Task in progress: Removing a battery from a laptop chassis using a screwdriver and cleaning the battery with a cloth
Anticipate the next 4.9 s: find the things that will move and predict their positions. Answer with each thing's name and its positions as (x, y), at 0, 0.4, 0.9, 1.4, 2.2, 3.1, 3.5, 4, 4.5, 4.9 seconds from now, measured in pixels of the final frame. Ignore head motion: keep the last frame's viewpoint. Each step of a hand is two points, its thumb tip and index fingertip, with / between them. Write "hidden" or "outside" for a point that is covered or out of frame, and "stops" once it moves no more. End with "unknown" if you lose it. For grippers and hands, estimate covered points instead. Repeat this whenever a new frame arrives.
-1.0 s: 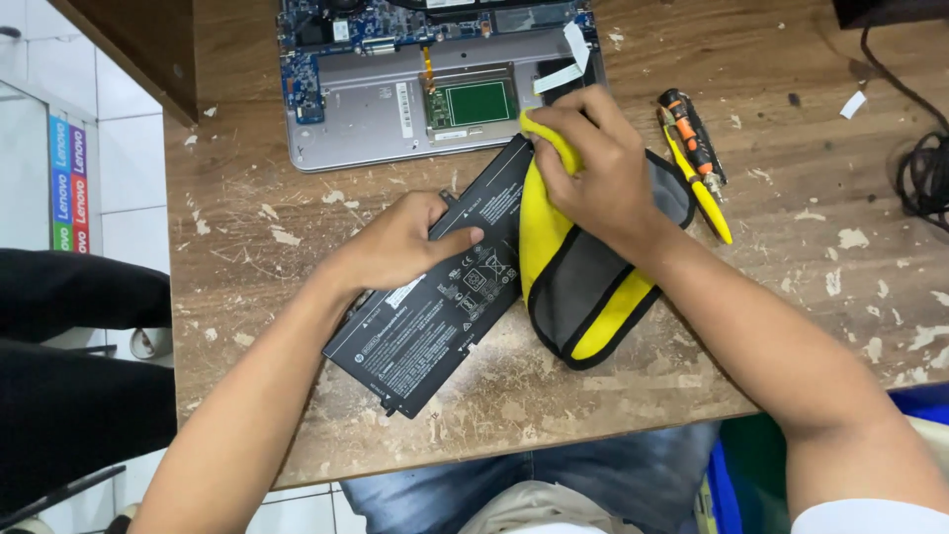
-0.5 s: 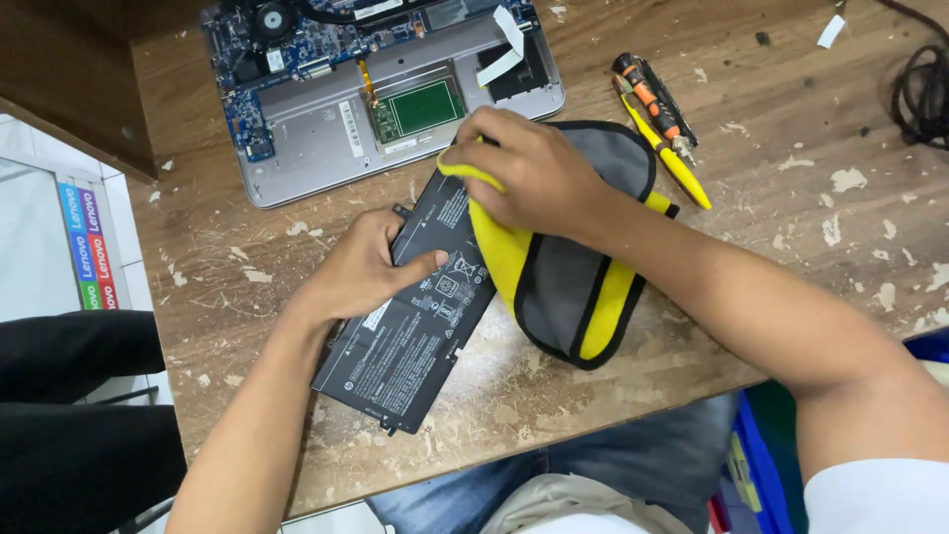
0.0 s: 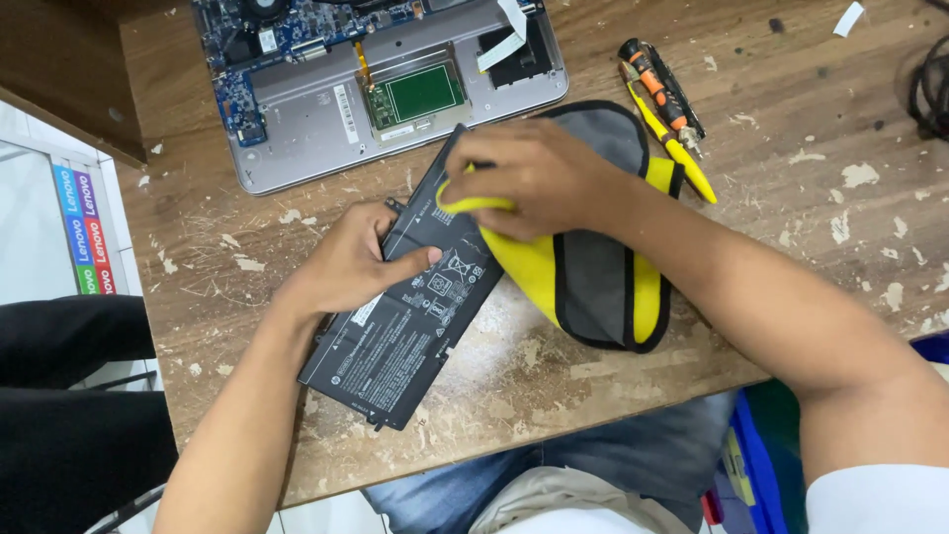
black laptop battery: (424, 276) (411, 256) (412, 243) (411, 228) (422, 225) (407, 265) (405, 255) (425, 226) (413, 229) (399, 234)
yellow and grey cleaning cloth: (590, 237) (586, 238) (582, 238) (561, 280) (551, 287) (490, 307) (475, 329) (497, 310) (537, 277) (546, 309)
left hand: (437, 258)/(410, 277) (425, 241)/(422, 222) (413, 210)/(379, 239) (386, 196)/(383, 214) (403, 193)/(391, 219) (302, 190)/(386, 142) (355, 167)/(361, 219) (403, 157)/(375, 206) (392, 160)/(368, 218) (378, 162)/(350, 220)
right hand: (471, 200)/(454, 203) (497, 161)/(474, 164) (488, 185)/(486, 183) (459, 271)/(461, 270) (446, 266)/(436, 261) (370, 300)/(377, 295) (358, 335)/(357, 328) (387, 262)/(379, 263) (435, 229)/(407, 231) (433, 272)/(404, 296)

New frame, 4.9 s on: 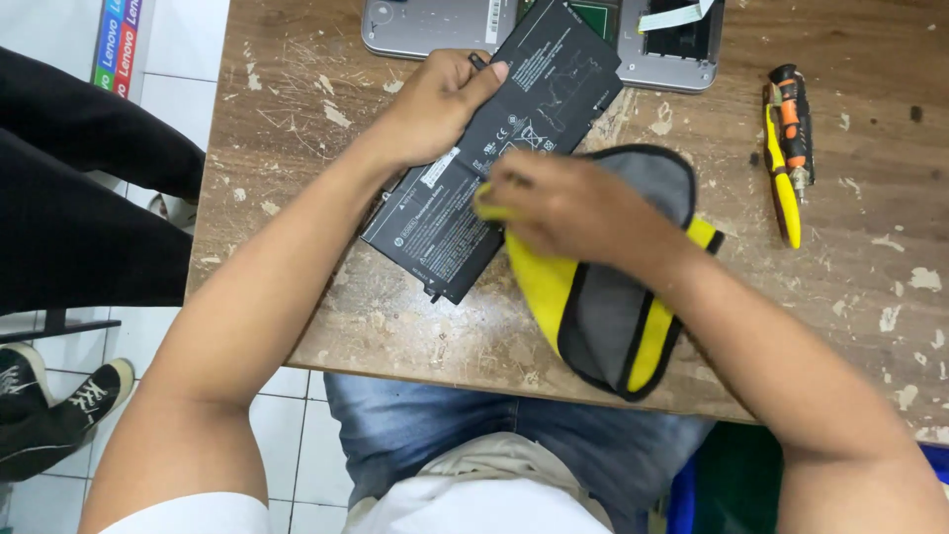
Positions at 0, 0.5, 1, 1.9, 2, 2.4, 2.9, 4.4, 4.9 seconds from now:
black laptop battery: (494, 148) (502, 151) (499, 152) (496, 164) (497, 166) (495, 161) (498, 193) (515, 172) (529, 170)
yellow and grey cleaning cloth: (611, 273) (588, 306) (593, 313) (634, 239) (632, 246) (624, 256) (647, 212) (538, 268) (598, 253)
left hand: (506, 68)/(457, 112) (513, 71)/(457, 107) (516, 71)/(462, 101) (527, 87)/(473, 104) (526, 88)/(478, 107) (521, 81)/(469, 108) (537, 124)/(488, 146) (451, 8)/(532, 134) (530, 108)/(503, 125)
right hand: (515, 196)/(479, 207) (473, 283)/(467, 300) (468, 315)/(458, 319) (567, 122)/(552, 103) (561, 133)/(548, 123) (532, 163)/(529, 152) (603, 69)/(604, 58) (428, 244)/(412, 243) (517, 290)/(513, 297)

